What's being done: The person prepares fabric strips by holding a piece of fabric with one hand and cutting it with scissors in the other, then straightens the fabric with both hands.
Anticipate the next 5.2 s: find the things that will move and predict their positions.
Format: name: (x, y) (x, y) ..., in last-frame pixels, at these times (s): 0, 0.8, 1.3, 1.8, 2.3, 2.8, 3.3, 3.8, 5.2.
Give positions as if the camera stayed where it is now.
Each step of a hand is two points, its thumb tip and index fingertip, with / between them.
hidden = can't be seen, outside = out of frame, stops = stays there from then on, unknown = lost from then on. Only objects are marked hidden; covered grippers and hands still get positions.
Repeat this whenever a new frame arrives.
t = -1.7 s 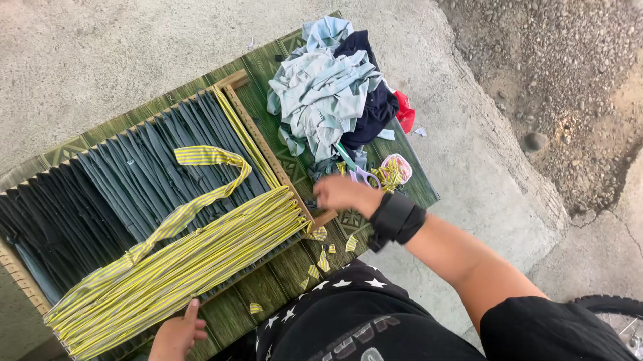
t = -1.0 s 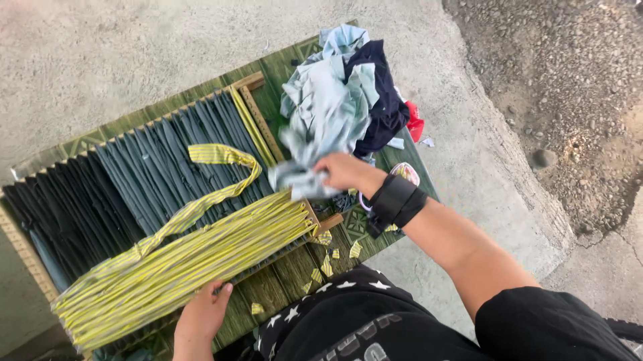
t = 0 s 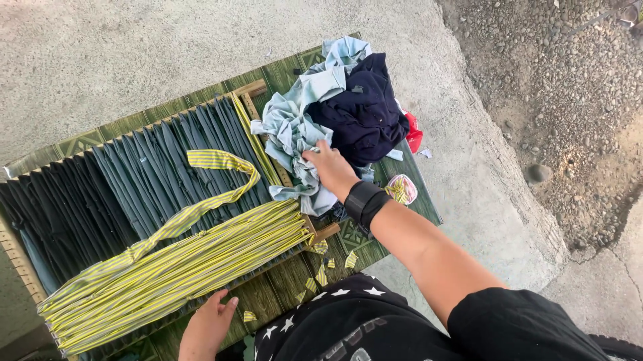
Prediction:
light blue fabric strip: (299, 135) (314, 137) (321, 149) (321, 149) (321, 149) (321, 149) (321, 149) (331, 173) (338, 290)
yellow striped fabric strip: (227, 197) (227, 197) (229, 205) (231, 269) (257, 272) (305, 236) (300, 228) (254, 294) (254, 294)
left hand: (235, 300)/(222, 291) (245, 302)/(234, 290) (253, 317)/(242, 299) (274, 297)/(265, 275) (270, 317)/(265, 302) (278, 314)/(269, 294) (289, 319)/(282, 301) (288, 316)/(285, 302) (324, 310)/(325, 300)
right hand: (322, 168)/(304, 154) (347, 148)/(338, 146) (250, 189)/(252, 181) (326, 293)/(325, 294) (331, 292)/(316, 273) (395, 219)/(390, 209) (371, 229)/(370, 229) (353, 196)/(350, 191) (357, 310)/(357, 307)

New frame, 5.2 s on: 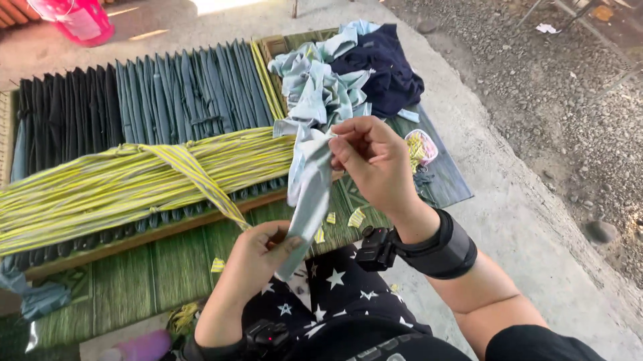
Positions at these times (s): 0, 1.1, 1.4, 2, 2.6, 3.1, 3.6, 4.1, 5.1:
light blue fabric strip: (313, 135) (305, 127) (294, 122) stops
purple-handled scissors: hidden (368, 156) (392, 191) (332, 218) (338, 230) (343, 229) (342, 229) (339, 230) (334, 229)
left hand: (299, 242)/(302, 233) (277, 212)/(277, 184) (263, 203)/(252, 166) (277, 190)/(239, 147) (283, 183)/(240, 142) (283, 185)/(266, 155) (288, 188)/(260, 158) (286, 192)/(254, 159) (268, 190)/(236, 157)
right hand: (335, 148)/(334, 135) (372, 174)/(383, 167) (410, 210)/(415, 207) (344, 261)/(337, 220) (349, 269)/(345, 247) (351, 255)/(352, 245) (347, 259)/(352, 245) (343, 262)/(347, 245) (341, 260)/(344, 244)

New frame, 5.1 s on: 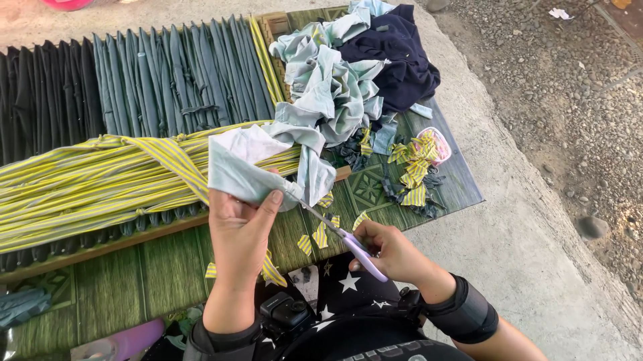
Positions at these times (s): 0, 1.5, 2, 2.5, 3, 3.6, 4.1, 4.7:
left hand: (275, 193)/(238, 154) (290, 204)/(247, 152) (291, 205)/(246, 151) (277, 195)/(247, 154) (283, 193)/(234, 148) (275, 193)/(245, 160) (279, 198)/(249, 161) (295, 201)/(267, 160)

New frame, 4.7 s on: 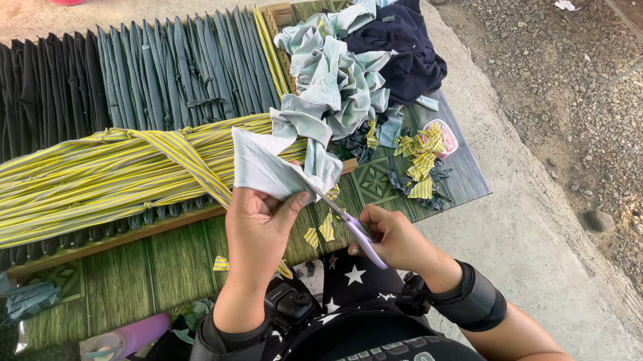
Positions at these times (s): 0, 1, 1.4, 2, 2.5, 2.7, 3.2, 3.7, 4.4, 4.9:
light blue fabric strip: (308, 110) (299, 116) (300, 128) (317, 102) stops
yellow striped fabric strip: (207, 180) (207, 180) (208, 199) (222, 217) (206, 223) (197, 236) (229, 226) (235, 212) (262, 161) (252, 139)
purple-handled scissors: (348, 219) (390, 145) stops
left hand: (303, 193)/(274, 151) (264, 193)/(256, 155) (281, 227)/(286, 212) (290, 250)/(279, 245) (278, 240)/(275, 229) (260, 228)/(256, 217) (326, 242)/(324, 230) (321, 213)/(311, 203) (297, 169)/(290, 147) (292, 173)/(253, 128)
right hand: (350, 250)/(359, 236) (338, 191)/(333, 168) (331, 212)/(330, 210) (315, 235)/(301, 228) (315, 242)/(306, 236) (331, 226)/(334, 239) (344, 209)/(345, 225) (342, 210)/(332, 208) (386, 168)/(385, 154) (396, 171)/(409, 165)

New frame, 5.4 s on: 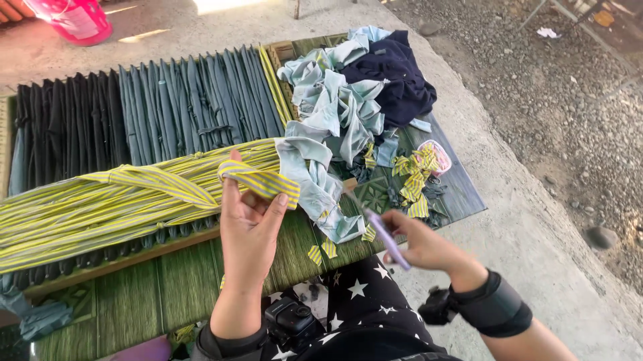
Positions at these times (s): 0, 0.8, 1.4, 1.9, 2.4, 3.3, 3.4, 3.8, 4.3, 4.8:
yellow striped fabric strip: (223, 183) (224, 188) (234, 195) (241, 199) (247, 197) (229, 193) (221, 193) (228, 204) (234, 209) (224, 206)
purple-handled scissors: (376, 223) (353, 241) (348, 239) (358, 233) (410, 173) stops
left hand: (283, 196)/(235, 152) (294, 205)/(235, 157) (306, 214)/(250, 161) (317, 221)/(266, 165) (319, 221)/(282, 171) (290, 223)/(287, 224) (288, 222)/(286, 226) (308, 232)/(311, 236) (332, 255)/(327, 218) (310, 234)/(310, 218)
right hand: (380, 260)/(379, 223) (357, 272)/(360, 256) (351, 269)/(359, 256) (358, 251)/(359, 244) (372, 204)/(364, 185) (356, 217)/(357, 207) (358, 214)/(357, 210) (363, 214)/(353, 202) (337, 237)/(338, 229) (327, 242)/(315, 225)

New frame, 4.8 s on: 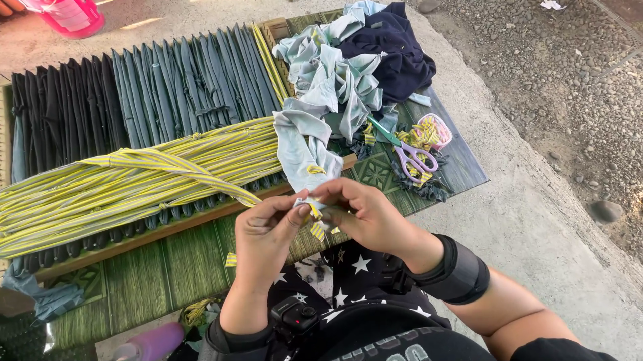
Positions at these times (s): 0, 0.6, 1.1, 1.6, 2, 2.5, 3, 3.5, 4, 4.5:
left hand: (306, 212)/(306, 197) (306, 206)/(300, 205) (295, 208)/(287, 215) (313, 211)/(309, 211) (298, 209)/(294, 216) (298, 208)/(294, 215) (302, 217)/(293, 208) (319, 240)/(303, 220) (307, 215)/(310, 206) (296, 222)/(305, 210)
right hand: (322, 217)/(309, 200) (319, 208)/(319, 202) (320, 203)/(323, 201) (320, 193)/(322, 190) (322, 216)/(313, 212) (312, 224)/(311, 212) (325, 217)/(330, 217) (319, 232)/(321, 230) (311, 218)/(315, 213) (319, 215)/(313, 205)

